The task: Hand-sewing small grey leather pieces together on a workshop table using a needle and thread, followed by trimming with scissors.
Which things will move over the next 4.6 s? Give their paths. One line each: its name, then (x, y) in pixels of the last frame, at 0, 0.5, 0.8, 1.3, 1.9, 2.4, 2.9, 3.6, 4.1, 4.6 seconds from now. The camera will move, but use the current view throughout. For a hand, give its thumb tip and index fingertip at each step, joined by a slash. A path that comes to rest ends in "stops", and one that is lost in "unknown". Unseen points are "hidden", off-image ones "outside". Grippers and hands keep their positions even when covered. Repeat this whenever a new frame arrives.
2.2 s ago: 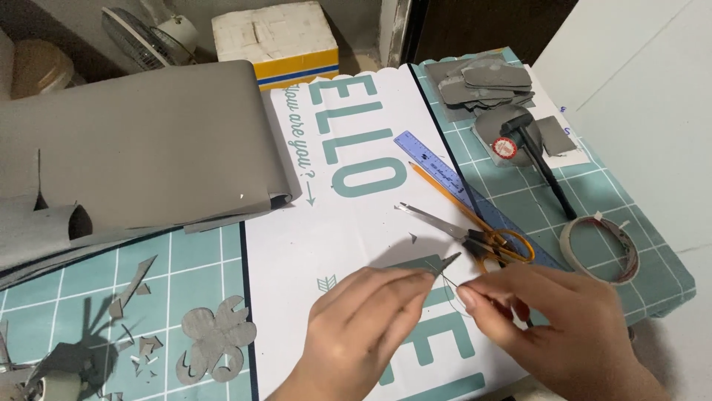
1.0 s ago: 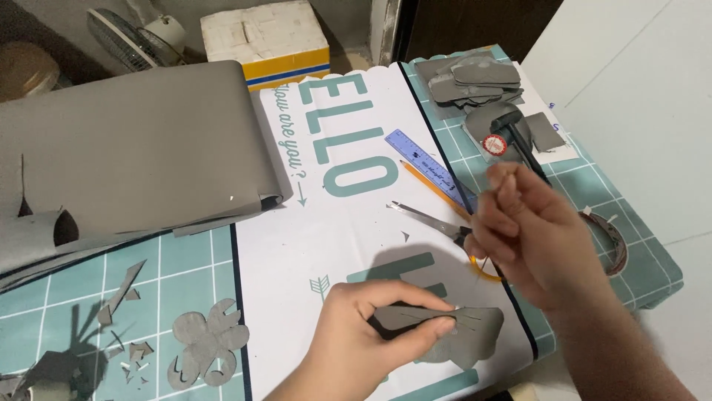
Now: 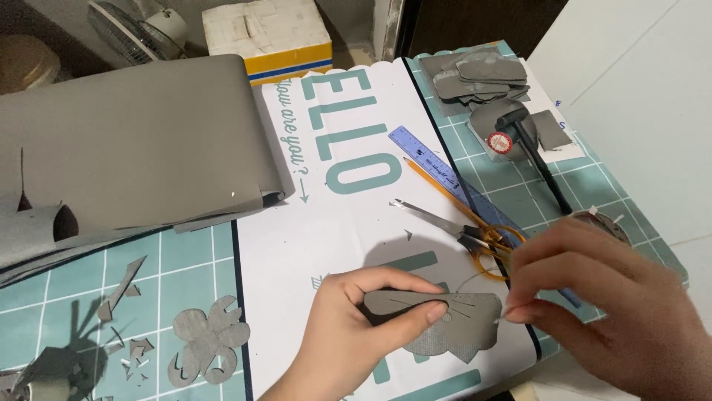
grey leather cat-face piece: (445, 321) (442, 316) (441, 318) (443, 324) (444, 323) (442, 321) (434, 300) (431, 304) (410, 275) (372, 248)
sewing needle with thread: (500, 319) (466, 294) (464, 294) (466, 303) (465, 308) (464, 303) (459, 295) (450, 287) (453, 178) hidden
left hand: (443, 309)/(441, 294) (437, 300)/(438, 288) (437, 300)/(438, 288) (439, 310)/(440, 299) (444, 317)/(446, 303) (442, 310)/(441, 297) (438, 304)/(440, 293) (432, 300)/(429, 286) (403, 265)/(402, 255) (368, 235)/(369, 222)
right hand: (510, 306)/(514, 297) (484, 307)/(501, 298) (484, 309)/(489, 296) (484, 313)/(491, 298) (486, 320)/(491, 305) (482, 314)/(491, 309) (483, 304)/(484, 303) (471, 292)/(469, 287) (442, 173)/(448, 189) (390, 227)/(402, 232)

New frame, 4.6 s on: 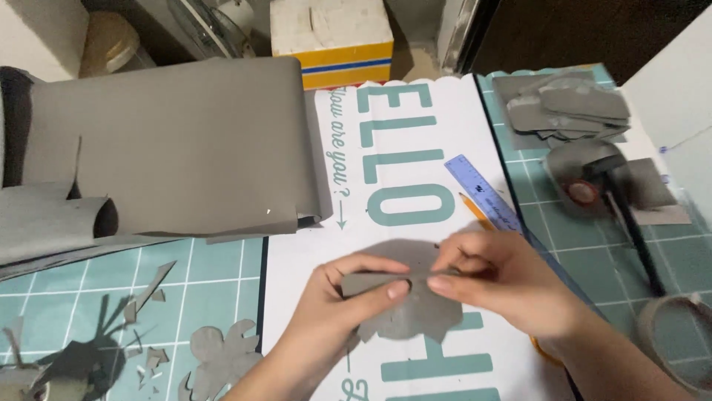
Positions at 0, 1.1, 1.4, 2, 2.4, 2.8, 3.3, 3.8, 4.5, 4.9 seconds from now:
grey leather cat-face piece: (409, 301) (405, 271) (398, 264) (392, 271) (398, 285) (398, 289) (398, 279) (396, 267) (398, 241) (405, 240)
sewing needle with thread: hidden (458, 259) (433, 271) (431, 280) (465, 367) (434, 286) (433, 284) (417, 269) (412, 263) (431, 262)
left hand: (408, 288)/(410, 271) (404, 258)/(412, 256) (394, 250)/(404, 251) (388, 252)/(401, 259) (386, 261)/(405, 271) (386, 265)/(408, 276) (389, 259)/(407, 271) (397, 268)/(404, 261) (389, 258)/(388, 245) (401, 258)/(401, 258)
right hand: (432, 279)/(445, 287) (463, 278)/(457, 259) (461, 289)/(440, 271) (454, 271)/(467, 288) (535, 302)/(535, 303) (447, 294)/(442, 282) (443, 291)/(439, 282) (437, 273)/(423, 267) (429, 262)/(423, 261) (457, 254)/(438, 251)

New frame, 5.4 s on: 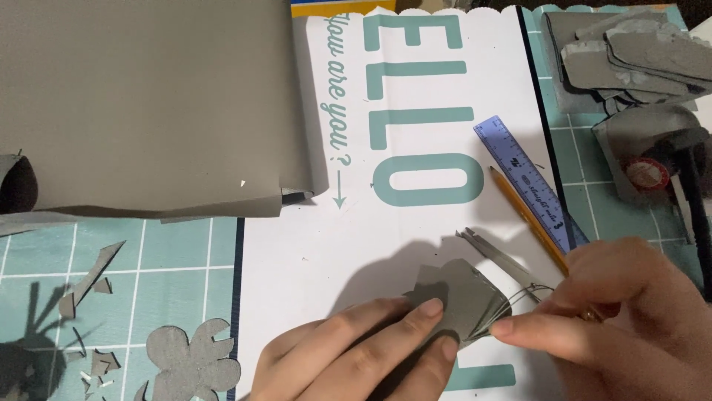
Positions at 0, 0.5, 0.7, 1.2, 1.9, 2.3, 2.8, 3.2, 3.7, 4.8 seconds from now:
grey leather cat-face piece: (456, 306) (462, 381) (445, 379) (447, 376) (435, 354) (434, 338) (435, 335) (434, 334) (439, 320) (446, 341)
sewing needle with thread: (481, 333) (480, 353) (477, 372) (471, 359) (474, 328) (555, 299) (502, 310) (457, 305) (446, 305) (463, 318)
left hand: (452, 335)/(449, 347) (458, 367)/(459, 352) (459, 385)/(459, 369) (451, 358)/(452, 348) (432, 326)/(434, 326) (429, 318)/(430, 312) (428, 317)/(431, 308) (428, 315)/(429, 307) (417, 326)/(415, 330) (456, 356)/(461, 360)
right hand: (528, 346)/(492, 320) (517, 299)/(490, 337) (485, 339)/(477, 363) (466, 342)/(456, 311) (530, 335)/(525, 356) (598, 270)/(591, 287) (521, 316)/(507, 302) (487, 320)/(475, 306) (470, 313)/(462, 306) (476, 312)/(464, 324)

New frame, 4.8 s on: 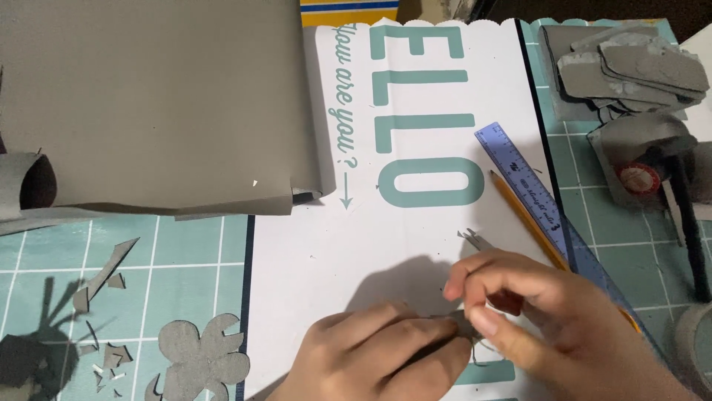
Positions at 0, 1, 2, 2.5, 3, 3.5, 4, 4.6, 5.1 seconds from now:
grey leather cat-face piece: (454, 329) (475, 387) (454, 336) (452, 335) (452, 330) (462, 301) stops
sewing needle with thread: (467, 312) (545, 237) (532, 290) (477, 301) (470, 297) (461, 303) (460, 307) (491, 330) (481, 334)
left hand: (463, 342)/(467, 346) outside/(496, 371) (442, 316)/(451, 307) (441, 314)/(450, 301) (442, 316)/(448, 301) (443, 332)/(436, 327) (441, 322)/(431, 324) (449, 331)/(451, 329) (449, 331)/(452, 314)
right hand: (480, 306)/(468, 318) (532, 240)/(529, 256) (558, 289)/(539, 269) (522, 319)/(482, 289) (512, 313)/(482, 293) (498, 315)/(480, 303) (491, 314)/(480, 316) (531, 388)/(505, 316) (520, 370)/(488, 316)

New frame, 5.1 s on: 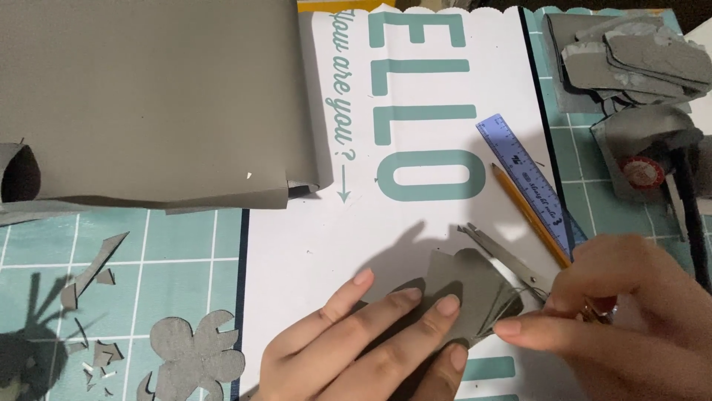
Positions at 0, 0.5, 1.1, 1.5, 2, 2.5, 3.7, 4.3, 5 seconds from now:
grey leather cat-face piece: (467, 296) (468, 385) (462, 378) (457, 364) (462, 342) (456, 335) (454, 313) (471, 309) (483, 386)
sewing needle with thread: (485, 334) (489, 356) (492, 353) (474, 337) (640, 320) (514, 316) (472, 303) (482, 329) (570, 247)
left hand: (453, 332)/(456, 314) (471, 374)/(475, 353) (464, 361)/(461, 348) (456, 339)/(457, 333) (451, 321)/(446, 315) (444, 317)/(449, 302) (443, 328)/(443, 317) (462, 362)/(470, 340) (492, 394)/(501, 367)
right hand: (526, 372)/(491, 316) (507, 324)/(501, 352) (503, 343)/(487, 292) (510, 364)/(489, 334) (613, 281)/(642, 330) (550, 299)/(513, 300) (491, 321)/(496, 321) (492, 324)/(487, 285) (589, 220)/(552, 237)

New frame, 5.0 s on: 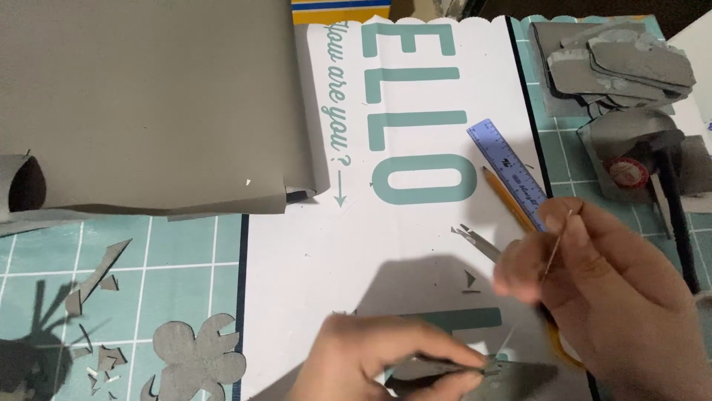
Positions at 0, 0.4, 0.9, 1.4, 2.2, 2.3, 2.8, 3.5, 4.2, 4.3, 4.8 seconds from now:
grey leather cat-face piece: (473, 376) (472, 375) (475, 373) (469, 359) (448, 325) (448, 325) (446, 320) (446, 288) (466, 287) stops
sewing needle with thread: (556, 245) (557, 244) (561, 269) (531, 270) (466, 294) (465, 296) (458, 292) (452, 302) (487, 324) stops
left hand: (481, 384)/(489, 358) (470, 370)/(477, 344) (473, 367)/(474, 341) (460, 341)/(463, 320) (437, 309)/(436, 295) (439, 309)/(436, 295) (438, 314)/(431, 302) (449, 325)/(432, 336) (447, 326)/(442, 289) (447, 327)/(441, 292) (448, 327)/(442, 295)
right hand: (573, 219)/(539, 236) (563, 226)/(543, 242) (570, 235)/(541, 260) (547, 246)/(498, 220) (507, 314)/(478, 290) (499, 307)/(478, 287) (493, 302)/(471, 287) (483, 294)/(462, 301) (535, 308)/(501, 310) (528, 309)/(500, 311) (520, 314)/(494, 311)

